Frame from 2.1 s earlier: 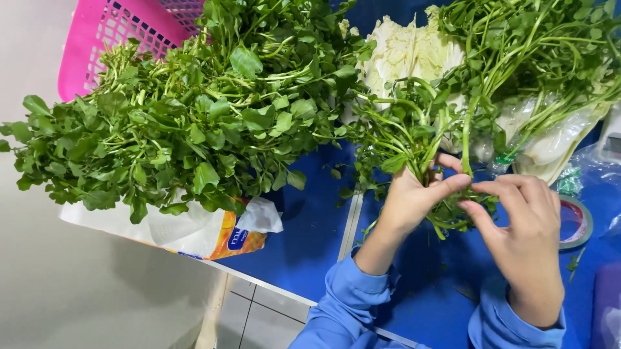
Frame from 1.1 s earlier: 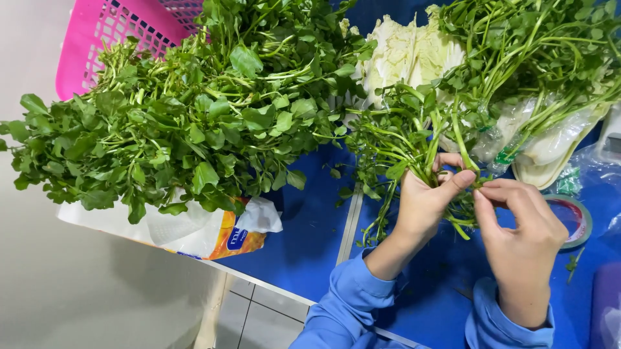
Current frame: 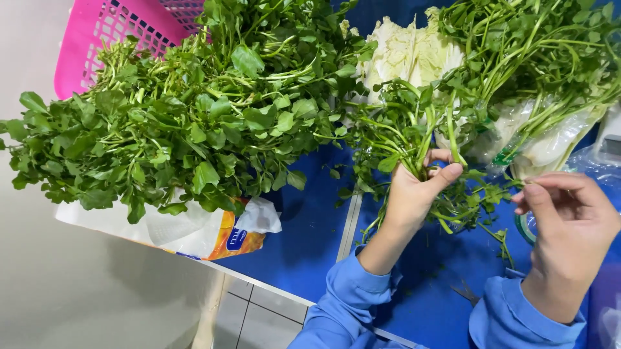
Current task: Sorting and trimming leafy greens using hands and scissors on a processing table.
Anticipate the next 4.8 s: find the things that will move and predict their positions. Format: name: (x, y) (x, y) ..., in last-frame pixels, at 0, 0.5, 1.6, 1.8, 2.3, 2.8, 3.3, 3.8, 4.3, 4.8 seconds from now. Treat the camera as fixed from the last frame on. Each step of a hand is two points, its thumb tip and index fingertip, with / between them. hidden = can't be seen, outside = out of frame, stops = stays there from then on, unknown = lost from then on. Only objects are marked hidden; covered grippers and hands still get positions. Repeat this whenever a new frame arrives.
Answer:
bunch of watercress stems: (412, 147) (409, 146) (412, 145) (412, 145) (427, 147) (452, 157) (459, 157) (453, 154) (446, 154) (446, 152)
left hand: (457, 167)/(442, 167) (454, 170)/(446, 164) (456, 174)/(446, 163) (458, 175)/(450, 166) (468, 182)/(465, 175) (487, 209)/(494, 181) (490, 214)/(490, 205) (486, 200)/(485, 194) (482, 190)/(481, 191) (482, 186)/(480, 193)
right hand: (529, 177)/(536, 181) (567, 177)/(571, 171) (542, 177)/(553, 172) (523, 176)/(528, 173) (497, 190)/(501, 178) (519, 180)/(501, 159) (522, 182)/(523, 153) (514, 185)/(498, 197) (483, 196)/(494, 191) (518, 191)/(502, 185)

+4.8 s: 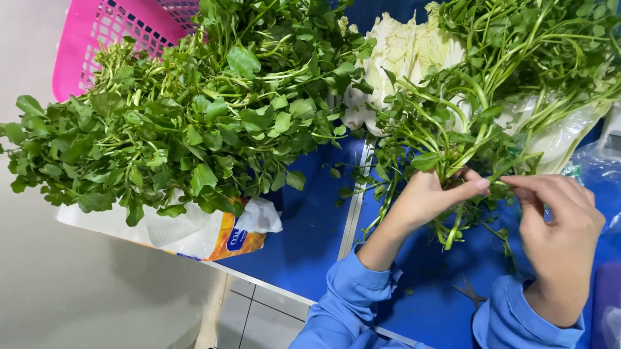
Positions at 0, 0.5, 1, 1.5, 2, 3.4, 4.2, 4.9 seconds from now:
bunch of watercress stems: (448, 149) (457, 153) (444, 149) (451, 152) (451, 146) (467, 153) (462, 148) (463, 146)
left hand: (485, 184)/(483, 192) (491, 196)/(492, 204) (479, 179)/(483, 179) (482, 189)/(484, 191) (477, 198)/(476, 204) (498, 194)/(491, 186) (488, 182)/(493, 178) (490, 179)/(482, 186)
right hand: (522, 189)/(506, 183) (530, 176)/(525, 173) (489, 197)/(481, 194) (508, 174)/(496, 180) (601, 174)/(582, 180) (533, 166)/(522, 174) (517, 172)/(503, 175) (545, 177)/(534, 175)

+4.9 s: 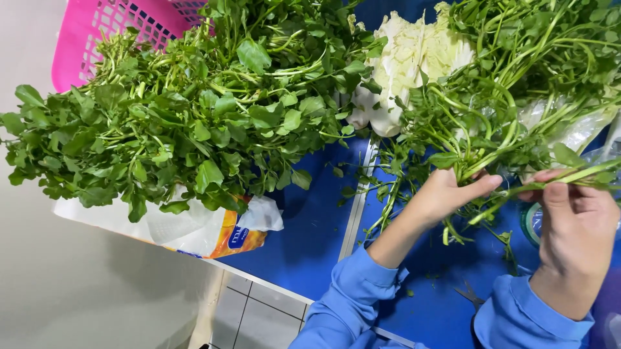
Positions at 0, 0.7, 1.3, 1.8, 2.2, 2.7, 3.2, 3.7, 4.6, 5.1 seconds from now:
bunch of watercress stems: (471, 147) (490, 156) (452, 142) (443, 153) (443, 152) (459, 148) (459, 144) (449, 145) (438, 149) (415, 152)
left hand: (497, 181)/(488, 189) (513, 199)/(499, 193) (477, 168)/(470, 177) (451, 163)/(473, 187) (490, 183)/(493, 178) (483, 165)/(500, 180) (451, 146)/(485, 164) (463, 148)/(474, 166) (467, 177)/(473, 156) (439, 183)/(451, 165)
right hand: (553, 181)/(542, 179) (571, 186)/(560, 185) (480, 158)/(479, 166) (463, 185)/(470, 179) (473, 180)/(473, 170) (489, 185)/(486, 157) (484, 184)/(480, 176) (492, 169)/(485, 159) (498, 208)/(490, 195) (444, 248)/(424, 233)

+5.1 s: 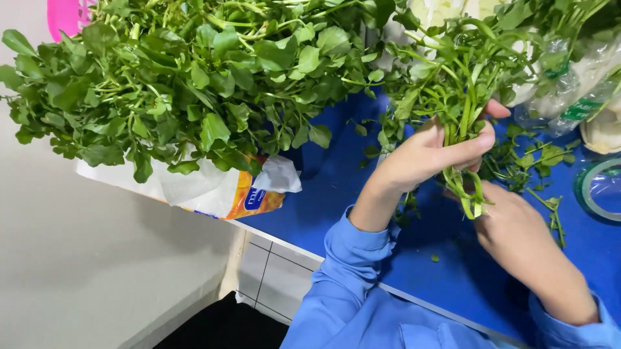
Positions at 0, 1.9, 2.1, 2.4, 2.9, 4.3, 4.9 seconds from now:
bunch of watercress stems: (461, 102) (463, 105) (462, 107) (460, 103) (482, 116) (443, 92) (444, 100)
thin leafy watercress sprig: hidden hidden hidden hidden hidden (529, 247) (455, 261)
left hand: (490, 140)/(507, 117) (499, 137)/(505, 121) (504, 144)/(503, 121) (505, 137)/(500, 116) (497, 133)/(516, 155) (462, 109)/(469, 116) (473, 123)/(475, 128)

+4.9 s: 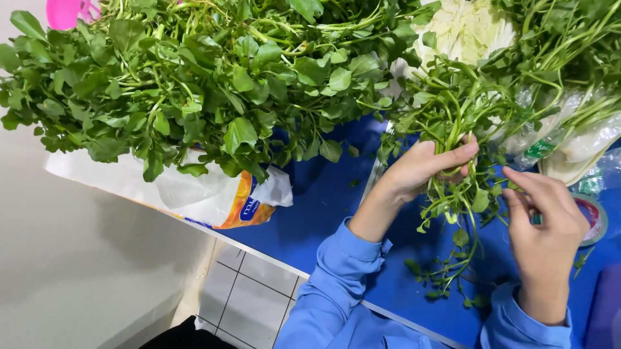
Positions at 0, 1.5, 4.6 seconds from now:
bunch of watercress stems: (451, 126) (453, 130) (475, 149)
left hand: (477, 148)/(476, 153) (482, 162)/(486, 152) (499, 165)/(527, 175)
right hand: (509, 187)/(507, 170) (583, 168)/(587, 152) (618, 180)/(589, 157)

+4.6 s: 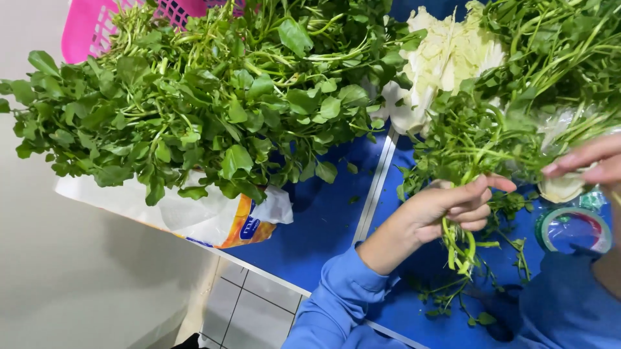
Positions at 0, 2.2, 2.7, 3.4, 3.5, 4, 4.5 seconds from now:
bunch of watercress stems: (464, 165) (443, 154) (455, 153) (454, 148) (454, 148) (465, 153) (473, 156)
long watercress stem: hidden hidden hidden (598, 206) (593, 206) (592, 198) (525, 188)
left hand: (487, 181)/(516, 190) (469, 186)/(475, 189) (482, 188)/(507, 172) (476, 161)/(493, 173) (479, 162)/(501, 169) (490, 175)/(500, 188) (504, 199)/(513, 199)
right hand: (605, 195)/(575, 173) (559, 182)/(559, 178) (511, 199)/(508, 197) (611, 196)/(611, 186) outside/(617, 180) outside/(606, 140) (542, 137)/(559, 139)

